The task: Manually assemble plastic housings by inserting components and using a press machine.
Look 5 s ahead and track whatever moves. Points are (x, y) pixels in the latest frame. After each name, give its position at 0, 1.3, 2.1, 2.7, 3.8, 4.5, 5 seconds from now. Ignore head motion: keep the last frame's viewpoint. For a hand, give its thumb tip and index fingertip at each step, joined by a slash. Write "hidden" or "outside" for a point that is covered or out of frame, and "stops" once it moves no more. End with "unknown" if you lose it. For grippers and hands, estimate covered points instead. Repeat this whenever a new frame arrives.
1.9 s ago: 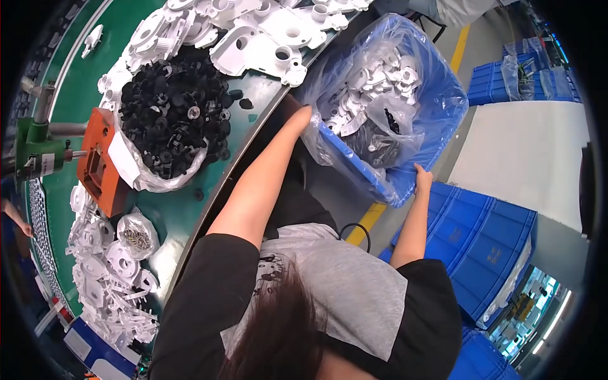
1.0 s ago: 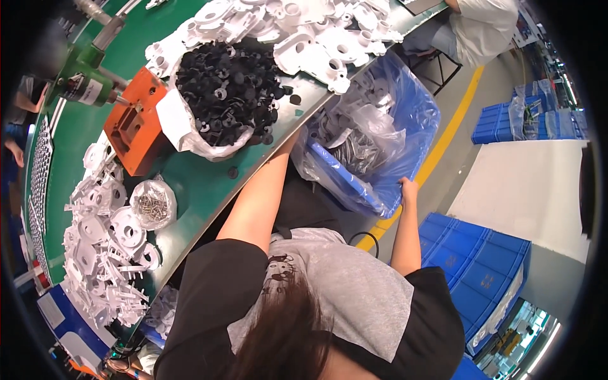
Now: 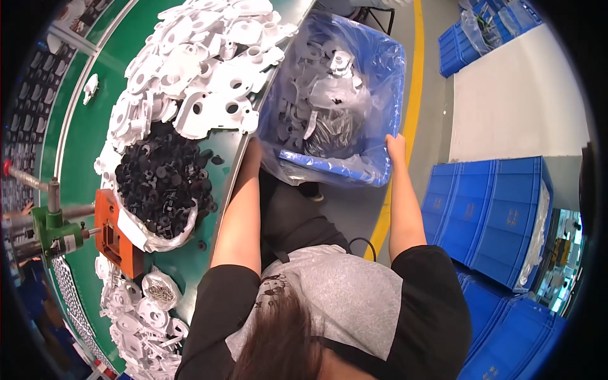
blue crate lined with plastic: (334, 103) (311, 118) (321, 113) (330, 110) (311, 172) stops
white plastic base plate: hidden hidden hidden hidden (127, 253) (119, 286) (129, 278)
left hand: (252, 132)/(246, 135) (221, 145)/(203, 145) (237, 157)/(229, 151) (264, 170)/(240, 158) (141, 250)/(120, 248) (120, 293)/(118, 291) (136, 285)/(124, 282)
right hand: (387, 136)/(386, 138) (357, 176)/(355, 181) (353, 149)/(353, 150) (398, 147)/(395, 146) (201, 93)/(194, 80) (188, 43)/(190, 40) (200, 14)/(189, 18)

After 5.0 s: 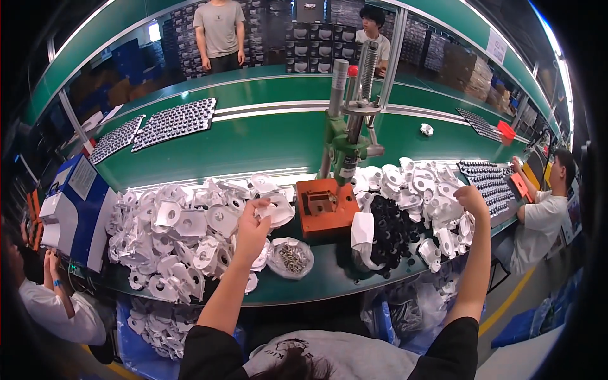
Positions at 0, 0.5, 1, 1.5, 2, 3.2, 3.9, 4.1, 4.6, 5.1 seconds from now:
white plastic base plate: (275, 209) (277, 215) (292, 223) (300, 224) (304, 238) hidden hidden hidden hidden hidden
white plastic housing with tube socket: (452, 195) (454, 182) (303, 217) (309, 221) (310, 231) (322, 203) (325, 203) stops
small black plastic cap: hidden hidden hidden hidden hidden (388, 211) (389, 199) (342, 197) (338, 199) (336, 200)
left hand: (267, 217)/(267, 202) (269, 215)/(260, 198) (281, 217)/(286, 205) (303, 223)/(301, 208) (290, 221)/(296, 217) (319, 187)/(315, 187) (315, 192)/(312, 185) (332, 222)/(318, 200) (329, 230)/(319, 205) (317, 211)/(319, 204)
right hand: (460, 196)/(454, 191) (465, 195)/(465, 178) (320, 224)/(318, 209) (320, 233)/(318, 211) (320, 239)/(315, 219) (385, 214)/(387, 206) (388, 197)/(388, 195) (346, 194)/(346, 190) (337, 197)/(342, 194) (298, 260)/(294, 254)

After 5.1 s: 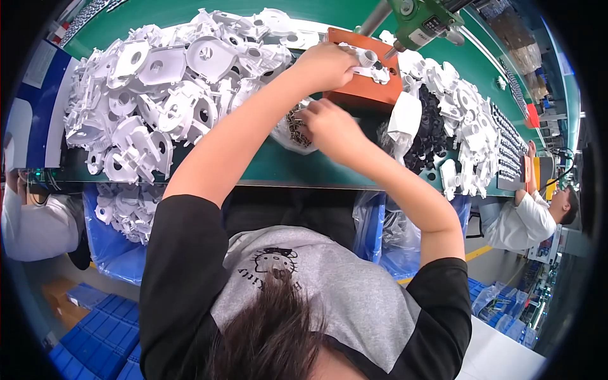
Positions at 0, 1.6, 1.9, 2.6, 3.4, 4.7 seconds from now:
white plastic housing with tube socket: (364, 63) (370, 56) (386, 59) (389, 62) outside outside
white plastic housing with tube socket: hidden hidden hidden hidden (435, 70) (379, 142)
small metal pin: hidden (379, 63) (391, 71) hidden hidden hidden
left hand: (348, 70)/(351, 63) (359, 95)/(355, 59) (353, 99)/(352, 62) (359, 95)/(348, 53) outside (365, 77)/(385, 108)
right hand: (308, 127)/(305, 117) (377, 65)/(377, 54) (442, 12)/(431, 9) (483, 179)/(470, 162) (428, 68)/(435, 61) (386, 107)/(388, 104)

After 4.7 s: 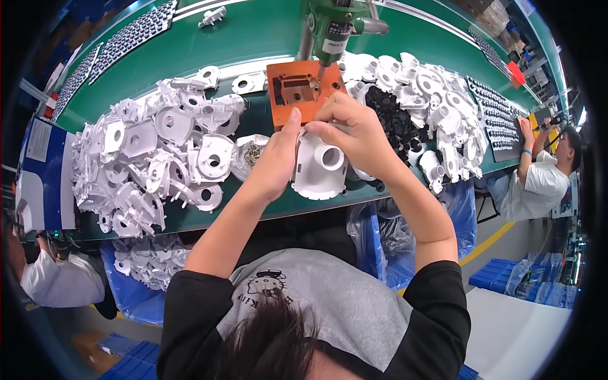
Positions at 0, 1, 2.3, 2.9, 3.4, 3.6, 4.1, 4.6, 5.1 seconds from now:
white plastic housing with tube socket: (320, 163) (321, 108) (293, 89) (287, 94) (288, 91) (294, 88) (295, 87) stops
small metal pin: hidden hidden hidden hidden (275, 144) (325, 87) (323, 83) (320, 84) (320, 87)
left hand: (289, 108)/(325, 127) (281, 94)/(282, 96) (309, 110)/(297, 90) (292, 96)/(292, 93) (291, 101)/(289, 94) (308, 109)/(295, 93) (312, 114)/(295, 93) stops
right hand: (315, 129)/(318, 125) (396, 99)/(398, 93) (321, 81)/(321, 78) (272, 161)/(273, 153) (287, 142)/(283, 138) (329, 88)/(328, 85) (328, 81)/(327, 79) (324, 85)/(321, 74) outside

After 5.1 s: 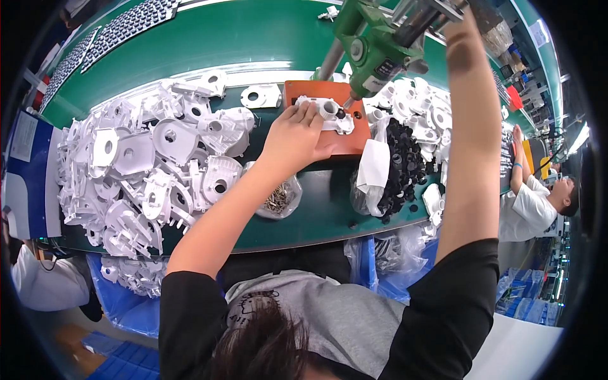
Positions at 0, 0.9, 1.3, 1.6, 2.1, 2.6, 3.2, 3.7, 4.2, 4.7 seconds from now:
white plastic housing with tube socket: (326, 113) (362, 125) (284, 53) (238, 44) (370, 67) stops
white plastic base plate: hidden hidden hidden hidden hidden (269, 134) (343, 190) hidden hidden hidden
white plastic housing with tube socket: hidden hidden (428, 116) (432, 110) (437, 103) (477, 108) (361, 180) (309, 132) (312, 108) (326, 107)
metal press lever with red tip: hidden (402, 26) (398, 8) outside outside outside hidden hidden hidden hidden
small black plastic cap: hidden hidden hidden hidden hidden hidden hidden hidden (410, 151) (397, 119)
left hand: (329, 143)/(317, 115) (323, 120)/(324, 96) (253, 42)/(237, 35) (225, 75)/(216, 44) (248, 21)/(220, 8) (245, 89)/(291, 96) (334, 157)/(349, 152) (302, 113)/(295, 107) (304, 88)/(306, 90) (324, 87)/(321, 82)
right hand: outside outside (428, 126)/(431, 101) (428, 119)/(432, 98) (435, 113)/(441, 98) (493, 121)/(492, 105) (386, 156)/(378, 130) (407, 145)/(412, 130) (408, 152)/(412, 149) (400, 117)/(399, 115)

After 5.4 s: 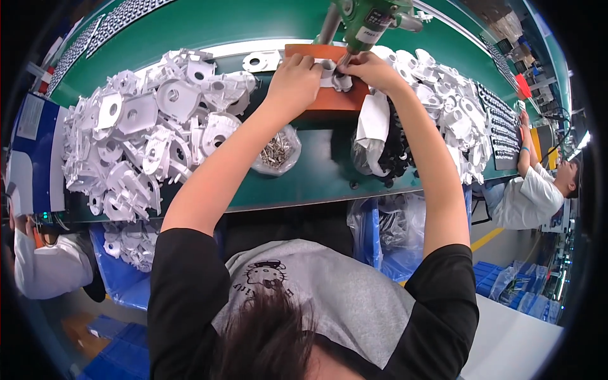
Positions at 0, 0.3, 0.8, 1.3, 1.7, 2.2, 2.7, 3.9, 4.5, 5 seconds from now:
white plastic housing with tube socket: (328, 75) (326, 73) (328, 74) (327, 74) (325, 73) (325, 71) (321, 67) (332, 71) outside outside
white plastic housing with tube socket: hidden hidden hidden hidden hidden hidden hidden hidden (477, 113) (497, 116)
small metal pin: hidden hidden hidden (289, 141) (346, 71) (343, 71) (339, 72) hidden hidden hidden
left hand: (314, 76)/(313, 71) (314, 84)/(314, 79) (313, 82)/(313, 78) (313, 82)/(314, 78) (313, 83)/(315, 77) (315, 85)/(316, 79) (327, 106)/(314, 84) (321, 81)/(321, 55) (261, 42)/(251, 18) (259, 79)/(237, 60)
right hand: (339, 68)/(339, 67) (350, 69)/(365, 64) (288, 160)/(287, 153) (301, 145)/(298, 140) (355, 64)/(350, 62) (349, 66)/(350, 58) (397, 4)/(384, 0) outside (471, 110)/(482, 103) (508, 120)/(504, 111)

